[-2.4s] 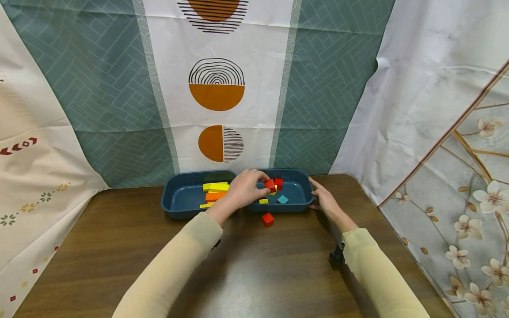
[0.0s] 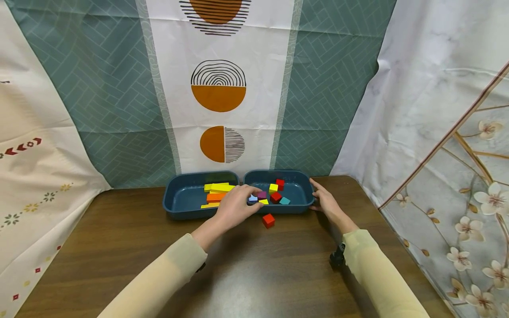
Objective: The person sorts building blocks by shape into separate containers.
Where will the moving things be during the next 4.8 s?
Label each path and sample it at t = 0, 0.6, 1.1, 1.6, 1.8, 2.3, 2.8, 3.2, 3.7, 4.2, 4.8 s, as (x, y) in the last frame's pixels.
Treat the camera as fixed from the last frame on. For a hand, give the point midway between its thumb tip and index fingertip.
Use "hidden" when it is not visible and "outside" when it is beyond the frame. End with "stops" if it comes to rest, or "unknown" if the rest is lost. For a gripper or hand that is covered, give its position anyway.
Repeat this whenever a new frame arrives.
orange-red cube: (269, 220) (269, 220) (269, 220) (269, 220) (269, 219) (271, 222) (274, 225) (277, 223) (276, 210) (264, 184) (254, 175)
left hand: (260, 200) (260, 214) (262, 221) (264, 221) (265, 222) (267, 224) (271, 228) (273, 225) (272, 212) (261, 188) (251, 178)

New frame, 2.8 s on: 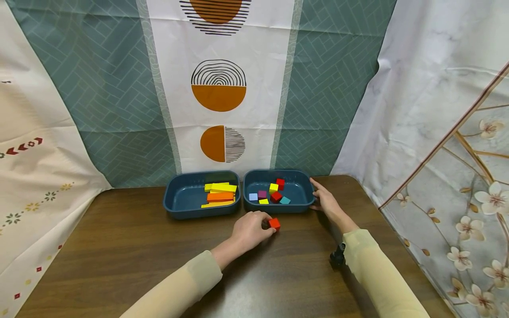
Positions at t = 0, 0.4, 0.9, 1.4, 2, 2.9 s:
orange-red cube: (274, 224) (277, 223) (276, 209) (264, 184) (254, 175) hidden
left hand: (271, 227) (274, 225) (273, 211) (261, 188) (251, 178) unknown

